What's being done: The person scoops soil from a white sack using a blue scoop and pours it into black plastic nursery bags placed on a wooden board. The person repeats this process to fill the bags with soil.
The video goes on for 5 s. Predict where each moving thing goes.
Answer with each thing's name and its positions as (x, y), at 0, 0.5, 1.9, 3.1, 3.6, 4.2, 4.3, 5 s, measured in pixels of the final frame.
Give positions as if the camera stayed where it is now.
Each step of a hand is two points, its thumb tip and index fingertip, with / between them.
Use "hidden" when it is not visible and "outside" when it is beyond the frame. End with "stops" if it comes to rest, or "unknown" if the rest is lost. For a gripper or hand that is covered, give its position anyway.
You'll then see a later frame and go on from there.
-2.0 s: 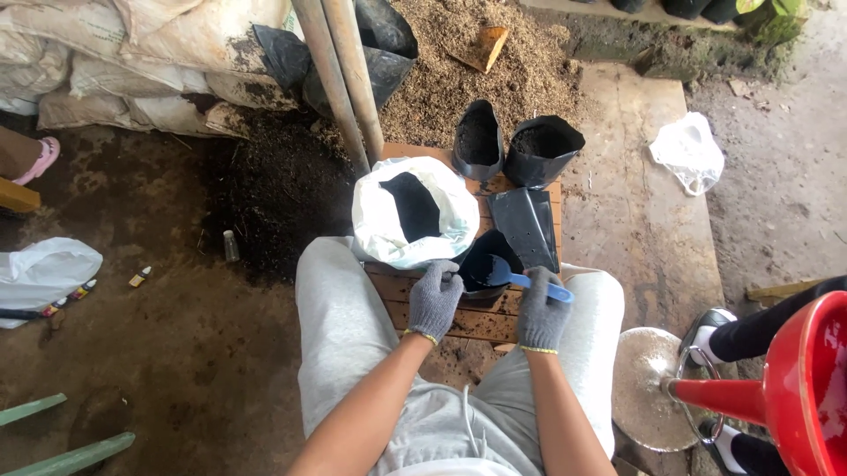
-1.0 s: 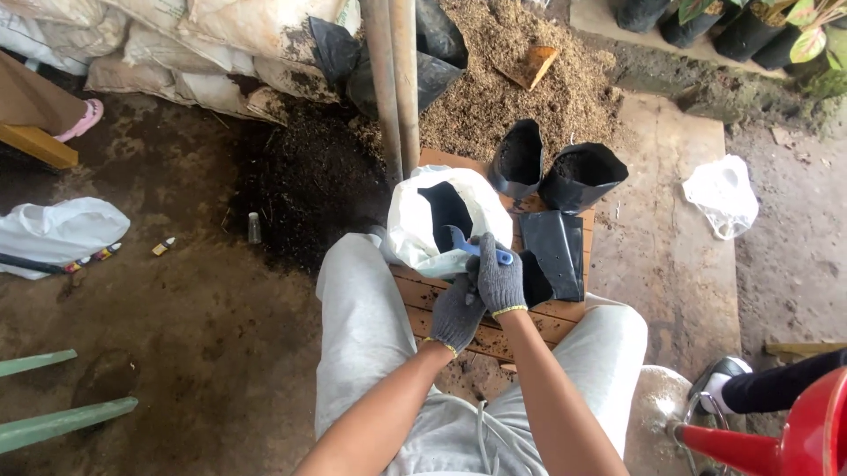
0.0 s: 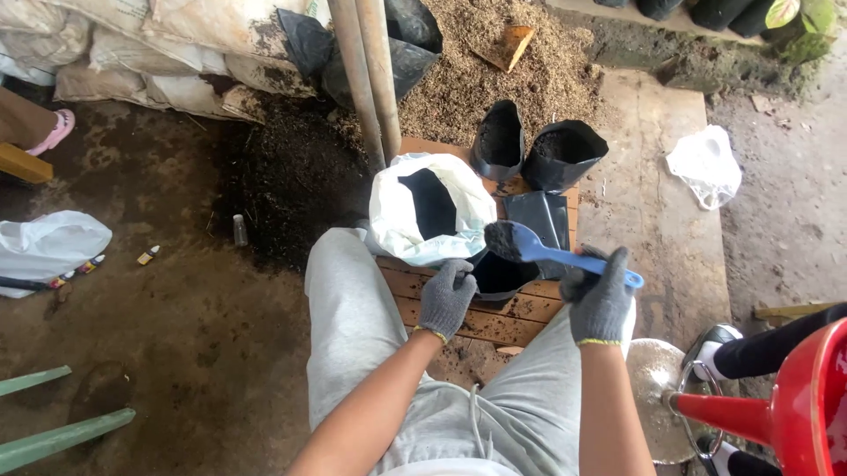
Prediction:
blue plastic scoop: (553, 255) (532, 293) (537, 292) (531, 288) (534, 277) (543, 275) (538, 276) (532, 286)
right hand: (617, 247)/(589, 258) (537, 284)/(525, 286) (554, 287)/(538, 293) (551, 272)/(534, 284) (542, 262)/(531, 276) (541, 260)/(532, 276) (543, 261)/(532, 275) (555, 282)/(548, 293)

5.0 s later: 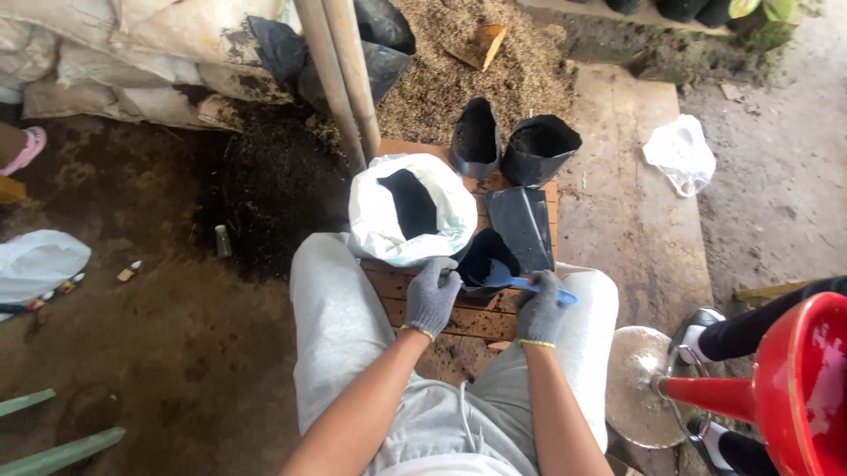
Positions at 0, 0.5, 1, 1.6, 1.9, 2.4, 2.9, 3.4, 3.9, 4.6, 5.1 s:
blue plastic scoop: (516, 282) (460, 216) (421, 200) (440, 211) (445, 212) (452, 215) (472, 202) (538, 255) (498, 287) (503, 286) (446, 232)
black plastic nursery bag: (484, 263) (464, 272) (480, 278) (476, 282) (474, 276) (473, 274) (482, 268) (487, 275) (488, 266) (484, 264) (503, 258)
right hand: (538, 276)/(531, 287) (464, 240)/(461, 233) (404, 201)/(399, 194) (420, 204)/(426, 213) (445, 191)/(443, 205) (457, 197)/(450, 211) (494, 185)/(480, 200) (585, 243)/(561, 256) (500, 281)/(489, 292) (502, 288)/(496, 298) (441, 245)/(438, 235)

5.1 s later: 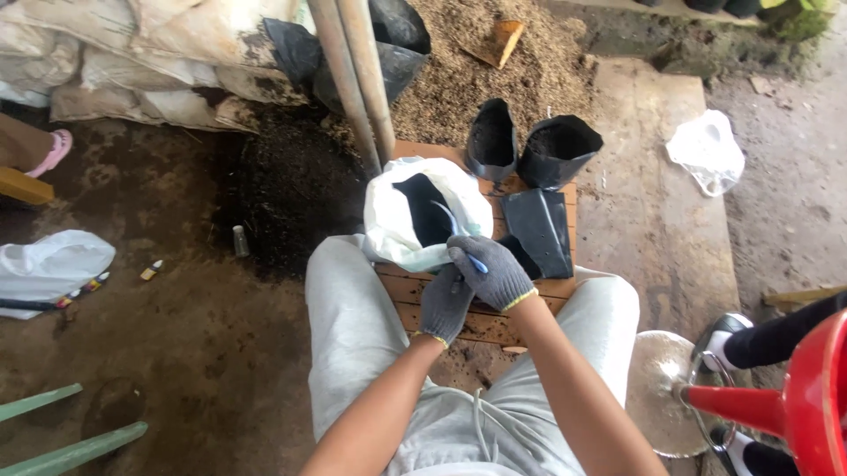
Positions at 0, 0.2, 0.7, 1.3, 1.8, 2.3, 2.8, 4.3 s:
blue plastic scoop: (458, 235) (452, 238) (469, 231) (510, 233) (536, 282) (518, 292) (523, 287) (525, 287)
black plastic nursery bag: (516, 260) (514, 262) (483, 281) (495, 270) stops
right hand: (452, 250)/(449, 239) (446, 240)/(444, 243) (488, 213)/(470, 230) (560, 218)/(531, 234) (538, 290)/(536, 295) (519, 291)/(510, 296) (529, 285)/(519, 297) (540, 282)/(526, 295)

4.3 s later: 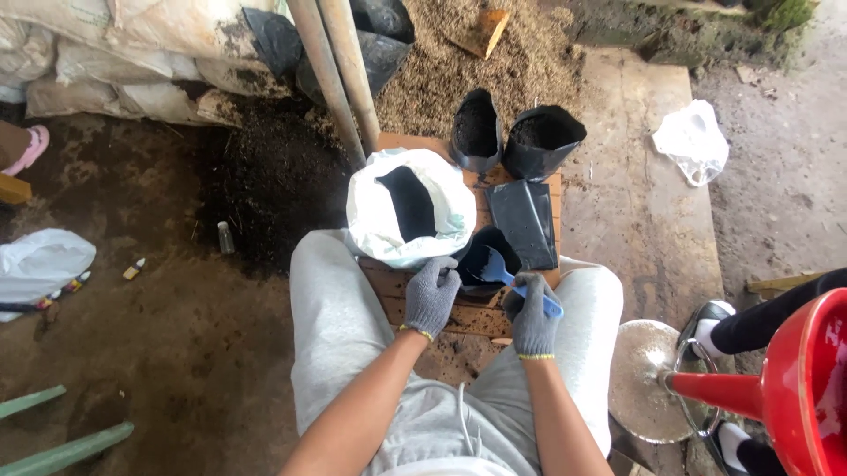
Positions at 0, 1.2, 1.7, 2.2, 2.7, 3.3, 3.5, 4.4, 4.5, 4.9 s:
blue plastic scoop: (511, 279) (411, 216) (436, 213) (441, 233) (481, 220) (524, 279) (514, 285) (519, 283) (521, 286) (522, 268)
black plastic nursery bag: (486, 260) (496, 257) (505, 263) (498, 258) (481, 269) (482, 265) stops
right hand: (526, 274)/(512, 287) (411, 225)/(404, 225) (440, 226)/(430, 227) (451, 217)/(440, 231) (516, 206)/(497, 222) (552, 273)/(534, 289) (511, 280)/(504, 297) (527, 276)/(520, 289) (540, 271)/(528, 284) (530, 261)/(523, 276)

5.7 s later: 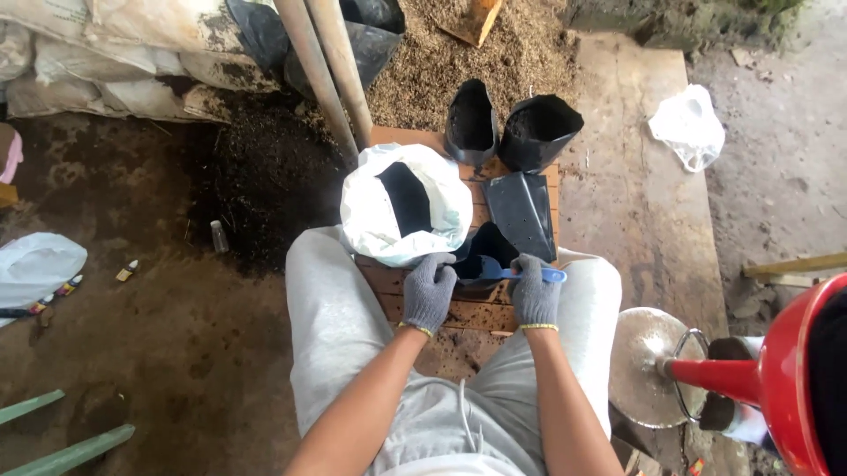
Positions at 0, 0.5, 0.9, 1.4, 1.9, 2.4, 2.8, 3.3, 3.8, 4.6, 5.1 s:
blue plastic scoop: (507, 274) (517, 268) (520, 266) (503, 275) (511, 268) (517, 262) (508, 270) (499, 241) (420, 232) (455, 220) (537, 249)
black plastic nursery bag: (484, 258) (481, 258) (482, 259) (480, 260) (480, 261) (483, 263) (480, 262) (473, 264) (490, 255) (461, 277) (473, 263)
left hand: (447, 267)/(454, 258) (448, 265)/(455, 255) (446, 266)/(454, 256) (445, 266)/(452, 256) (446, 267)/(452, 256) (447, 269)/(454, 256) (446, 267)/(453, 255) (445, 267)/(450, 258) (437, 267)/(442, 267) (453, 261)/(446, 258) (454, 270)/(444, 245)
right hand: (521, 257)/(516, 272) (527, 250)/(522, 269) (520, 251)/(516, 267) (513, 252)/(511, 270) (520, 244)/(518, 262) (528, 242)/(520, 260) (515, 253)/(508, 269) (509, 241)/(503, 254) (409, 229)/(412, 239) (468, 201)/(455, 220) (570, 232)/(546, 252)

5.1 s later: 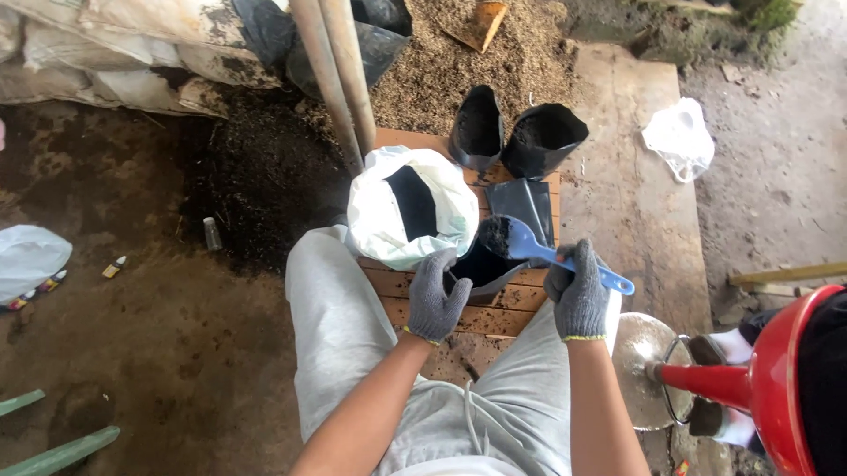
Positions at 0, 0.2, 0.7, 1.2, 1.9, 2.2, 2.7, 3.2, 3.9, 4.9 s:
blue plastic scoop: (548, 255) (545, 271) (509, 286) (505, 285) (512, 290) (512, 285) (507, 281) (510, 275) (523, 271) (529, 265)
left hand: (466, 274)/(456, 248) (472, 283)/(456, 244) (466, 269)/(461, 260) (467, 268)/(471, 263) (484, 295)/(476, 292) (469, 283)/(462, 282) (456, 297)/(458, 276) (456, 286)/(451, 286) (461, 273)/(432, 304) (453, 277)/(443, 288)
right hand: (581, 239)/(556, 258) (556, 260)/(547, 276) (509, 279)/(498, 291) (501, 282)/(493, 292) (510, 278)/(500, 291) (542, 274)/(532, 279) (536, 267)/(516, 278) (530, 248)/(516, 266) (541, 253)/(526, 266) (556, 253)/(537, 265)

